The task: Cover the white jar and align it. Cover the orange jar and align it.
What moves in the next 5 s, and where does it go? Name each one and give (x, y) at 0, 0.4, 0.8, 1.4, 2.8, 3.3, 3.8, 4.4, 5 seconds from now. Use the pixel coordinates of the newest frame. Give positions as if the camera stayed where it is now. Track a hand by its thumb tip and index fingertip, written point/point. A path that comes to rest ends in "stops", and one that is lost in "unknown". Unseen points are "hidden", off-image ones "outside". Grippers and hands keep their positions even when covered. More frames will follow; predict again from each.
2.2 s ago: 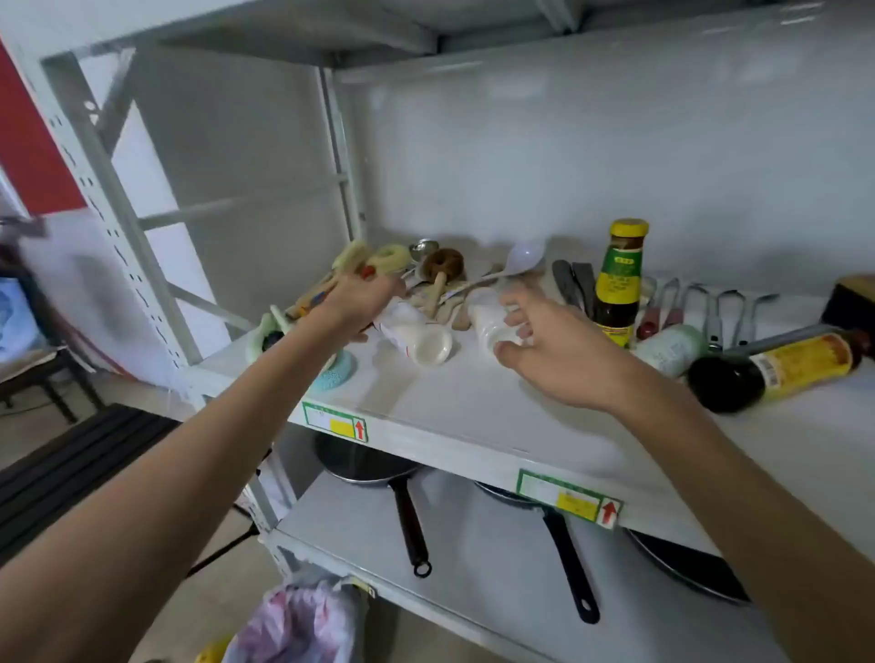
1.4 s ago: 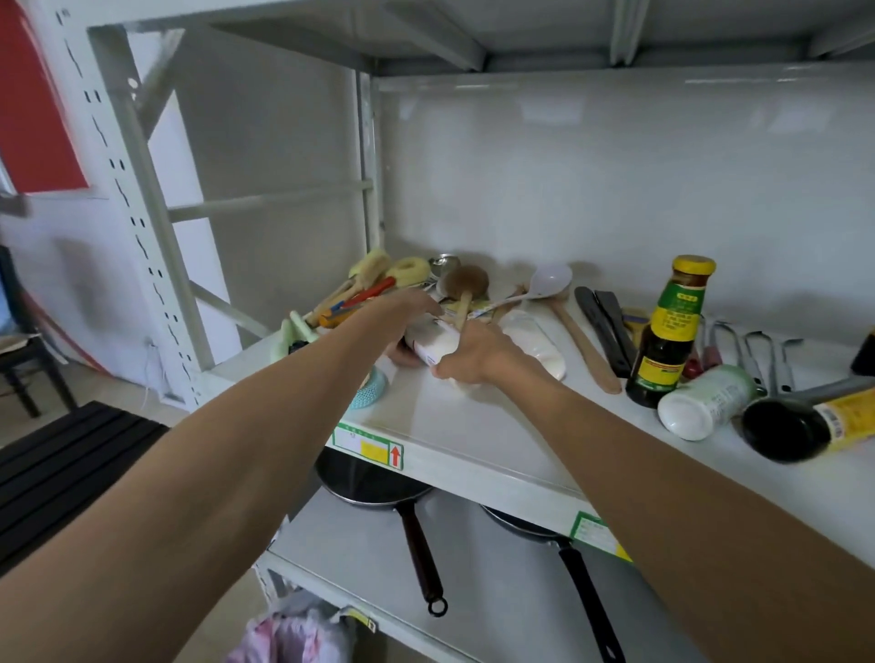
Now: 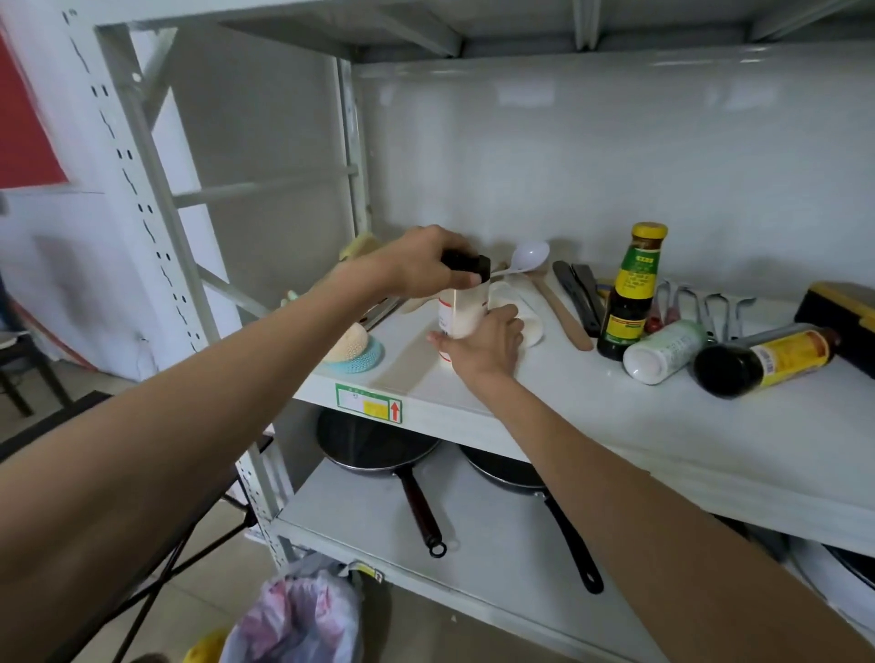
white jar with red label and black lid: (462, 308) (456, 312) (463, 314) (464, 315) (512, 338) stops
small jar with orange label and white lid: (517, 309) (517, 309) (517, 309) (517, 309) (515, 307) (509, 296) (505, 292) (542, 333) (536, 318)
left hand: (477, 276)/(475, 253) (467, 271)/(451, 263) (488, 272)/(471, 266) (491, 279)/(468, 262) (546, 237)/(516, 220) unknown
right hand: (426, 335)/(488, 315) (449, 347)/(459, 318) (427, 349)/(474, 318) (455, 351)/(471, 315) (520, 307)/(535, 304) (500, 307)/(515, 309) (500, 318)/(520, 302) (512, 347)/(559, 321) (504, 357)/(544, 323)

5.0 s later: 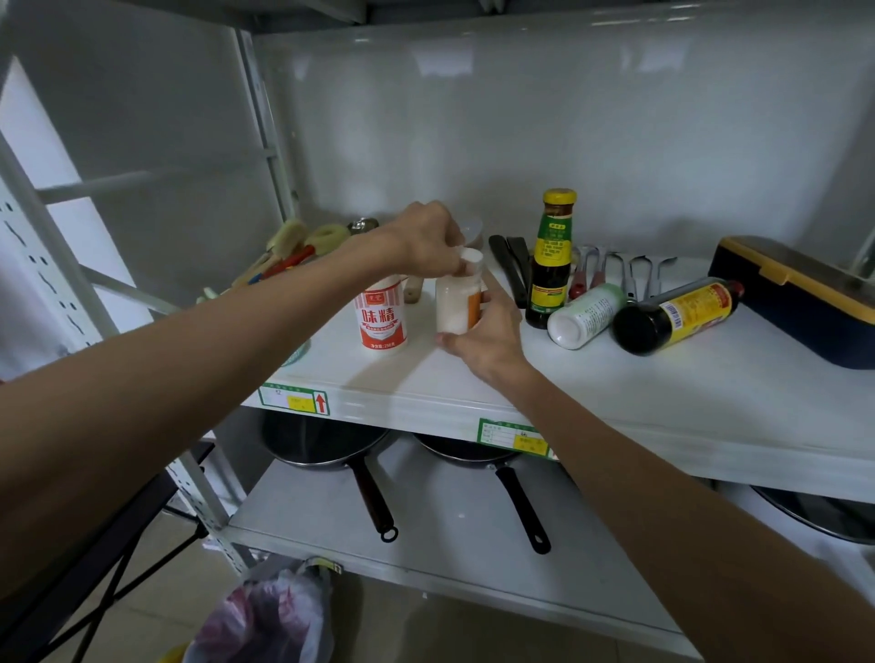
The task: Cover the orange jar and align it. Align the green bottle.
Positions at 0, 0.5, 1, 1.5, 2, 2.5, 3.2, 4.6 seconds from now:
green-labelled sauce bottle with yellow cap: (551, 258) (551, 258) (551, 258) (551, 258) (551, 258) (545, 264) (533, 269) (544, 267)
left hand: (475, 262)/(460, 245) (456, 269)/(470, 250) (471, 276)/(479, 252) (470, 274)/(479, 253) (575, 188)/(533, 181) (581, 178)/(543, 186) (562, 192)/(534, 193) (591, 181)/(558, 177)
right hand: (429, 336)/(468, 299) (438, 339)/(468, 298) (436, 339)/(471, 303) (448, 353)/(478, 296) (570, 261)/(592, 246) (543, 271)/(553, 265) (535, 268)/(555, 247) (576, 260)/(572, 244)

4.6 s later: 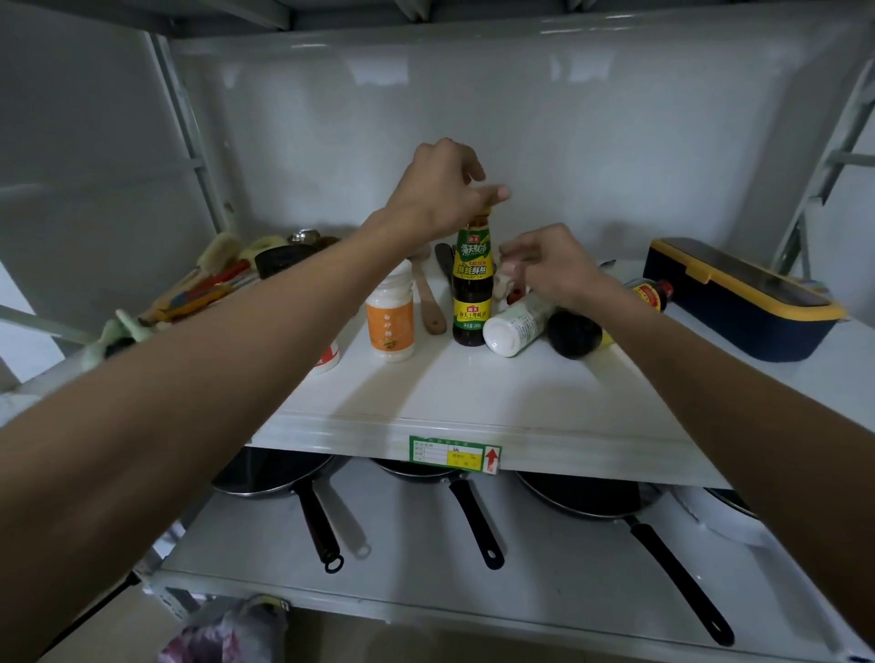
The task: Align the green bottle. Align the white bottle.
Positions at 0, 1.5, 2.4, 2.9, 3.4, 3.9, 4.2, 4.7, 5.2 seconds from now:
white and pale green salt bottle: (518, 325) (525, 305) (527, 305) (537, 316) (535, 312) stops
tall dark soy sauce bottle with yellow label: (602, 323) (602, 323) (602, 323) (602, 323) (602, 323) (602, 323) (602, 323) (602, 323) (651, 305)
left hand: (509, 186)/(479, 183) (523, 339)/(494, 327) (552, 330)/(499, 316) (530, 335)/(518, 315) (550, 342)/(515, 317) (526, 337)/(517, 318) (523, 337)/(518, 317) (526, 322)/(501, 283) (632, 321)/(610, 273)
right hand: (505, 266)/(502, 250) (522, 261)/(538, 248) (531, 274)/(507, 265) (509, 281)/(536, 267) (538, 290)/(519, 263) (520, 283)/(533, 261) (517, 281)/(536, 255) (573, 226)/(596, 240) (643, 275)/(663, 294)

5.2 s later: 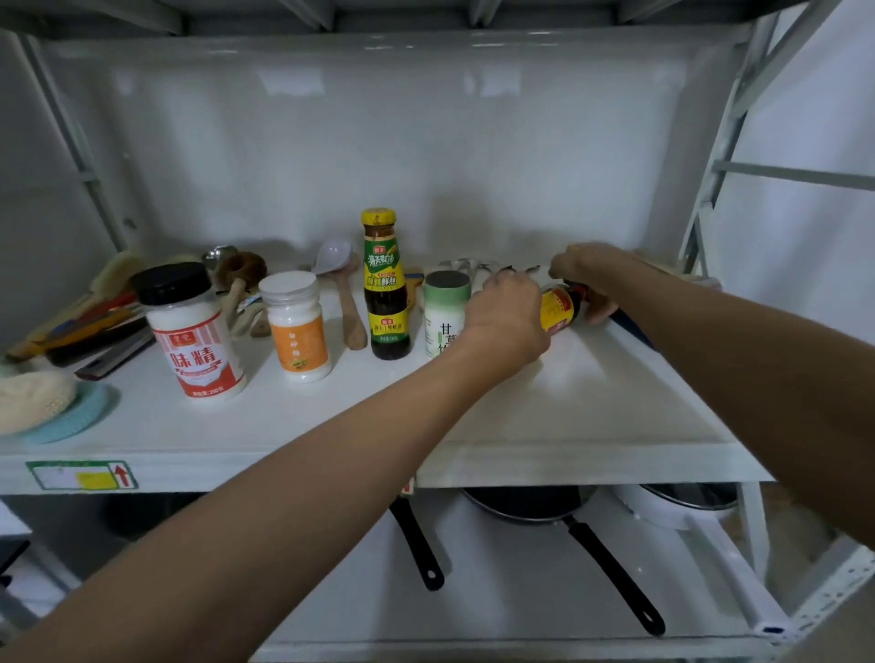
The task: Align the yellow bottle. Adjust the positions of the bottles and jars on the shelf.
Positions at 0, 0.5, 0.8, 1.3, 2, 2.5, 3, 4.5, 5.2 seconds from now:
white and pale green salt bottle: (446, 313) (446, 313) (446, 313) (446, 313) (446, 313) (446, 313) (446, 313) (459, 318) (511, 310)
tall dark soy sauce bottle with yellow label: (555, 308) (555, 304) (556, 290) (547, 258) (557, 266) (553, 265) (554, 267) (579, 264) (604, 263)
left hand: (540, 324)/(519, 277) (537, 326)/(530, 289) (539, 326)/(524, 289) (561, 334)/(519, 310) (572, 340)/(523, 302) (566, 341)/(526, 305) (564, 345)/(534, 312) (468, 357)/(448, 341) (520, 345)/(495, 336)
right hand: (553, 278)/(573, 296) (547, 296)/(562, 308) (543, 262)/(575, 263) (532, 191)/(570, 164) (550, 187)/(571, 159) (536, 183)/(566, 172) (525, 183)/(577, 178) (552, 347)/(584, 319) (573, 346)/(613, 321)

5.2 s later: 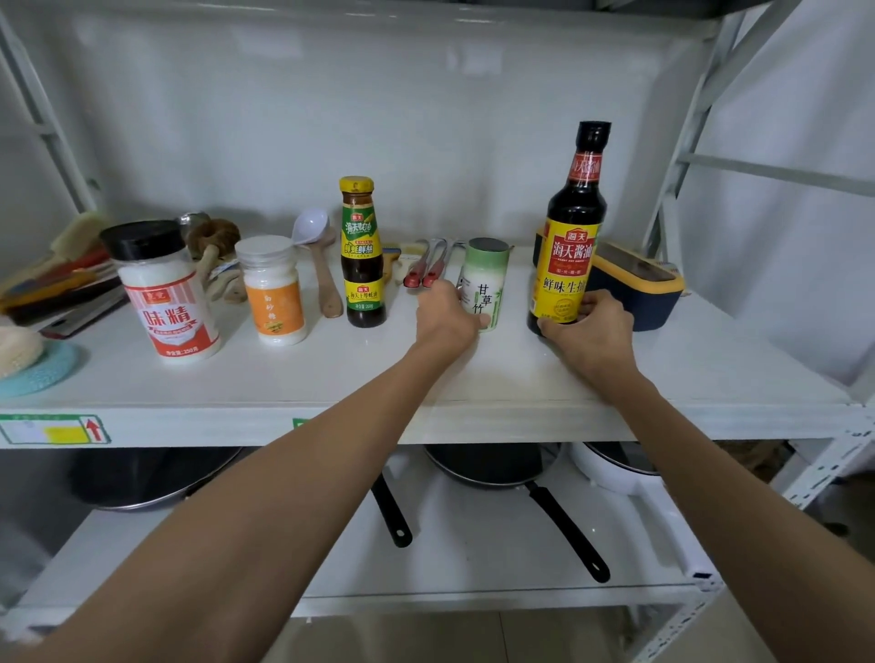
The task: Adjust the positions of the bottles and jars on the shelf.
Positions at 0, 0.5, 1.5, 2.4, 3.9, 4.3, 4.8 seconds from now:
small jar with orange label and white lid: (272, 291) (272, 291) (272, 291) (272, 291) (293, 279) stops
green-labelled sauce bottle with yellow cap: (361, 253) (361, 253) (362, 249) (398, 251) stops
left hand: (490, 316)/(466, 307) (487, 317)/(467, 302) (366, 199)/(354, 195) (409, 207)/(388, 207) (312, 250)/(304, 230) (302, 239)/(297, 207) (175, 304)/(99, 269)
right hand: (539, 317)/(576, 296) (541, 316)/(574, 296) (348, 309)/(381, 294) (388, 318)/(408, 303) (291, 322)/(322, 311) (293, 330)/(326, 313) (291, 330)/(325, 320)

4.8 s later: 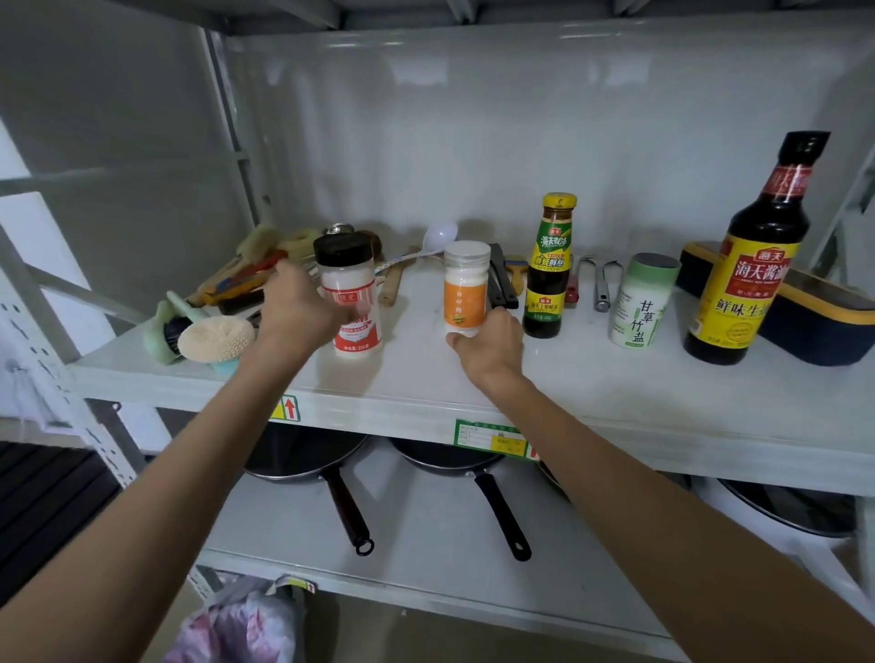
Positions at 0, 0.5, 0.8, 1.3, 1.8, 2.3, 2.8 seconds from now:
white jar with red label and black lid: (350, 294) (354, 285) (356, 279) (360, 273) stops
left hand: (364, 307)/(306, 273) (375, 326)/(347, 316) (374, 320)/(353, 306) (362, 314)/(348, 304) (364, 320)/(354, 308) (369, 312)/(357, 309) (367, 311)/(356, 307)
right hand: (443, 335)/(471, 328) (455, 326)/(471, 323) (452, 324)/(470, 321) (453, 321)/(475, 316) (451, 321)/(475, 315) (450, 323)/(473, 322) (443, 322)/(468, 317)

